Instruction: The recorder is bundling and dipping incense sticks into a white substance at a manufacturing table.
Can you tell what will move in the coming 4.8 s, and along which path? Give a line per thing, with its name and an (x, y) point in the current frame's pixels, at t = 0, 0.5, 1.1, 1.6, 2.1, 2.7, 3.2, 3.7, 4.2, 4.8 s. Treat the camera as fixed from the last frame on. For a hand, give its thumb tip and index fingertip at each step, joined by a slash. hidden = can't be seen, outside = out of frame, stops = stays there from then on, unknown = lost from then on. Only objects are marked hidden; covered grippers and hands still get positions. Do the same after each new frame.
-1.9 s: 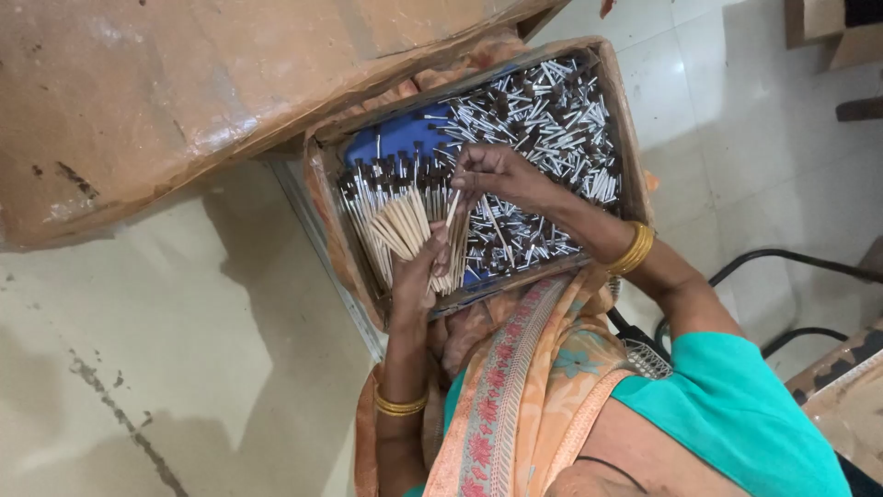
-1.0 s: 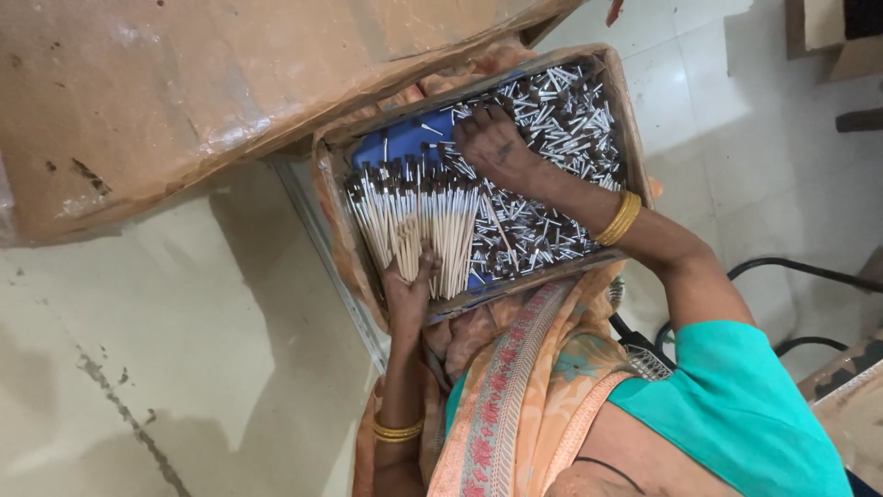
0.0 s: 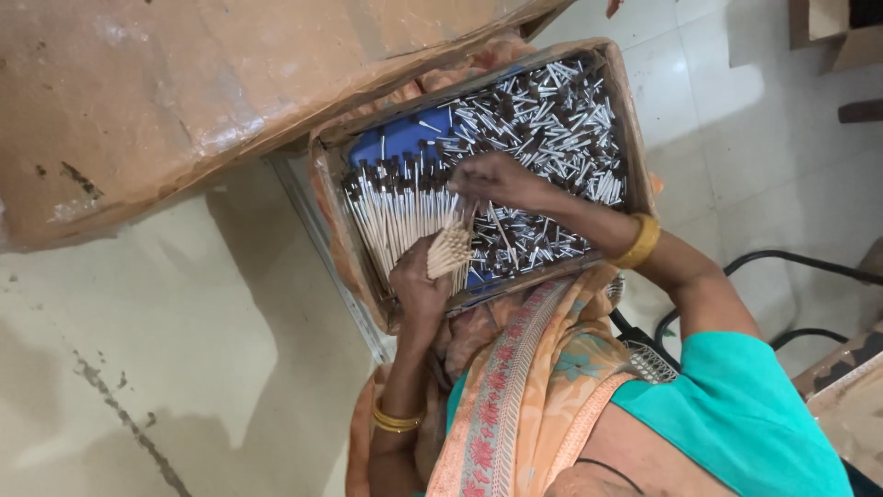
bundle of wooden sticks: (446, 254) (395, 249) (414, 239) (406, 253) (403, 236) (419, 260) (397, 236) (402, 237) (442, 252) (396, 250)
brush head with metal ferrule: hidden hidden hidden hidden hidden hidden (448, 172) (456, 191) (457, 201) hidden
left hand: (440, 251)/(437, 242) (419, 250)/(420, 243) (445, 239)/(437, 232) (420, 259)/(415, 249) (437, 237)/(443, 219) (436, 265)/(427, 244) (430, 237)/(434, 222) (438, 241)/(442, 226) (449, 245)/(446, 232) (423, 252)/(425, 252)
right hand: (454, 185)/(460, 195) (451, 136)/(448, 130) (455, 178)/(456, 179) (434, 146)/(425, 139) (461, 161)/(459, 162) (443, 164)/(449, 150) (454, 158)/(450, 161) (463, 168)/(461, 175) (460, 188)/(458, 192) (447, 149)/(449, 137)

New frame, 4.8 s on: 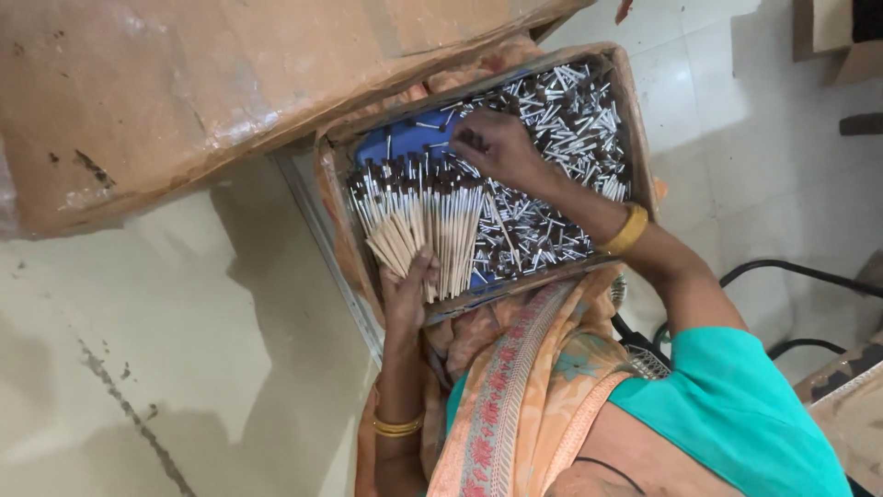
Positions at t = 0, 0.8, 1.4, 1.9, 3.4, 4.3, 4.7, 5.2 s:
bundle of wooden sticks: (399, 247) (423, 251) (406, 232) (441, 248) (398, 255) (398, 236) (435, 249) (400, 255)
brush head with metal ferrule: hidden hidden (466, 178) (445, 192) hidden hidden hidden hidden
brush head with metal ferrule: hidden hidden hidden hidden hidden (457, 177) (463, 195) hidden
left hand: (426, 251)/(428, 250) (422, 256)/(421, 240) (444, 237)/(449, 220) (433, 237)/(430, 226) (420, 263)/(417, 250) (436, 237)/(440, 220) (451, 244)/(449, 234) (422, 262)/(422, 245)
right hand: (453, 147)/(455, 135) (432, 164)/(438, 150) (471, 163)/(468, 166) (443, 180)/(447, 187) (459, 135)/(458, 127) (468, 161)/(462, 160) (469, 183)/(468, 181) (461, 139)/(458, 130)

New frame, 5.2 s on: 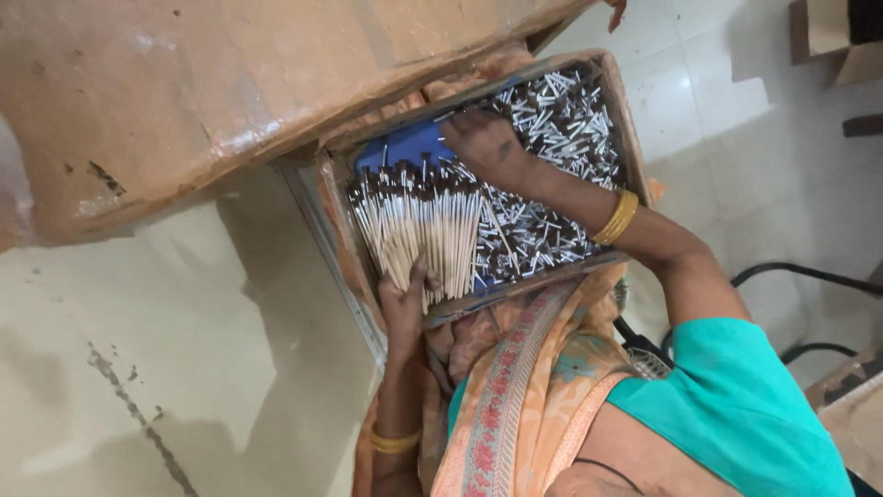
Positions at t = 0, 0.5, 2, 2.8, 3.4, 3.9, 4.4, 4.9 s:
bundle of wooden sticks: (400, 258) (398, 243) (390, 260) (435, 250) (387, 242) (436, 251) (387, 244) (399, 237)
left hand: (421, 264)/(421, 248) (435, 245)/(436, 231) (417, 258)/(412, 248) (429, 256)/(424, 236) (420, 243)/(426, 227) (428, 254)/(431, 237) (425, 244)/(416, 224) (439, 234)/(441, 222)
right hand: (456, 143)/(453, 134) (456, 175)/(454, 180) (454, 136)/(445, 129) (437, 186)/(444, 188) (438, 160)/(435, 163) (442, 184)/(452, 191) (437, 142)/(437, 129) (451, 175)/(453, 178)

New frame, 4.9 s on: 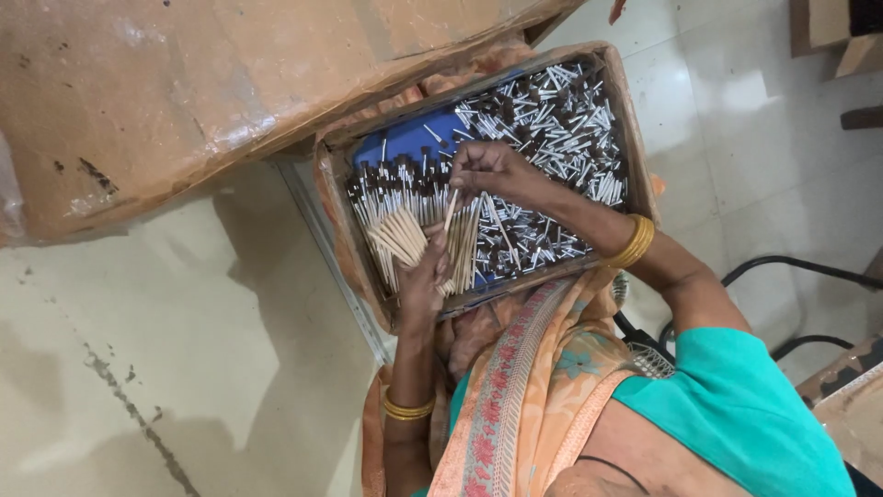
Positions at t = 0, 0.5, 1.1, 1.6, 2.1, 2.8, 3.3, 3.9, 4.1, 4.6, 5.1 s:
bundle of wooden sticks: (403, 239) (402, 259) (404, 239) (401, 261) (408, 235) (412, 254) (395, 231) (448, 236) (417, 250) (393, 235) (417, 246)
left hand: (443, 236)/(445, 224) (418, 263)/(420, 248) (445, 237)/(442, 246) (417, 260)/(400, 243) (436, 240)/(444, 222) (430, 261)/(430, 247) (434, 236)/(433, 217) (439, 238)/(434, 217) (424, 263)/(414, 244) (425, 241)/(430, 224) (438, 243)/(439, 234)
right hand: (456, 178)/(457, 180) (432, 140)/(429, 120) (454, 181)/(452, 186) (466, 136)/(456, 121) (467, 163)/(461, 162) (453, 133)/(457, 133) (455, 136)/(461, 133) (447, 179)/(451, 188) (438, 157)/(447, 141) (441, 165)/(438, 167) (444, 176)/(447, 180)

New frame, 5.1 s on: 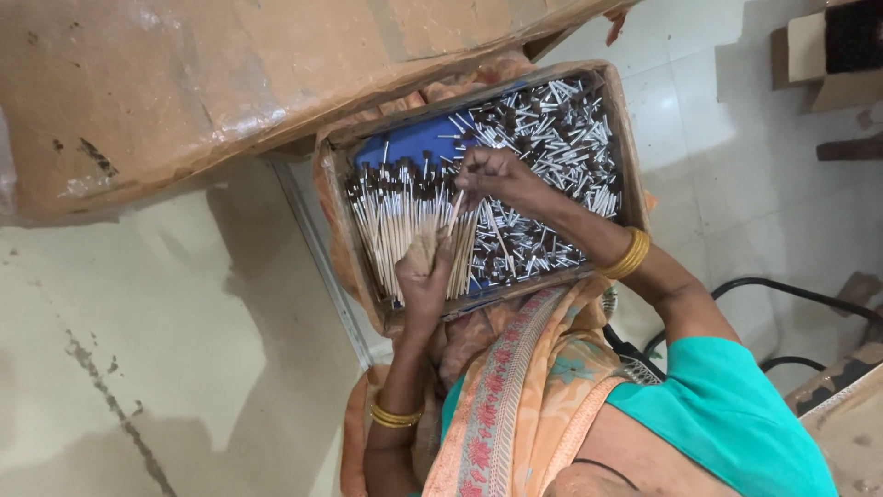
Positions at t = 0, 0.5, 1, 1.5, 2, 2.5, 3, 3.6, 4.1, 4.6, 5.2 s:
bundle of wooden sticks: (426, 247) (423, 255) (404, 257) (408, 239) (414, 240) (409, 243) (408, 248) (412, 227) (443, 248) (435, 232) (414, 238)
single wooden stick: hidden hidden (454, 219) (454, 219) (447, 257) hidden hidden hidden hidden hidden hidden
left hand: (447, 246)/(449, 237) (448, 248)/(449, 239) (422, 265)/(422, 248) (440, 248)/(445, 236) (425, 244)/(418, 232) (412, 252)/(411, 236) (417, 264)/(418, 249) (441, 237)/(450, 221) (427, 259)/(432, 234) (444, 246)/(451, 233) (427, 245)/(429, 231)
right hand: (461, 180)/(463, 184) (464, 183)/(468, 183) (443, 148)/(444, 141) (461, 190)/(462, 193) (467, 264)/(478, 241) (437, 274)/(429, 261) (467, 126)/(468, 122) (484, 156)/(478, 163) (460, 178)/(471, 192) (484, 127)/(466, 110) (472, 133)/(462, 118)

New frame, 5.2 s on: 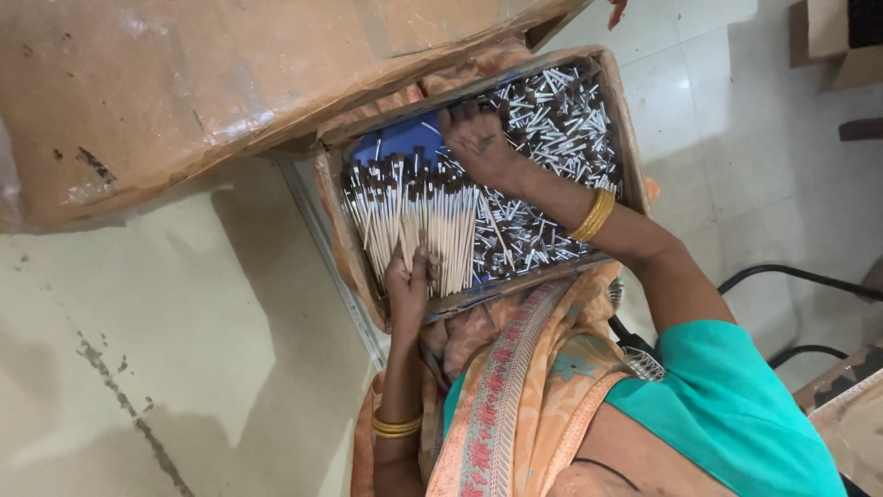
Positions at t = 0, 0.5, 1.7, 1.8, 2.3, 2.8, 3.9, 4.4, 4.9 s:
brush head with metal ferrule: hidden hidden (462, 174) (465, 178) (469, 200) hidden hidden hidden hidden
brush head with metal ferrule: hidden hidden hidden hidden hidden hidden hidden (445, 186) (456, 203)
left hand: (422, 247)/(424, 233) (442, 240)/(449, 223) (436, 238)/(443, 220) (442, 239)/(448, 223) (448, 245)/(457, 230) (419, 264)/(426, 260) (421, 270)/(421, 248) (432, 249)/(434, 232) (446, 242)/(450, 228)
right hand: (461, 131)/(449, 117) (467, 167)/(462, 172) (466, 160)/(464, 162) (471, 162)/(469, 165) (475, 184)/(477, 185) (462, 146)/(451, 138) (457, 148)/(448, 140) (450, 176)/(448, 179) (459, 188)/(460, 192)

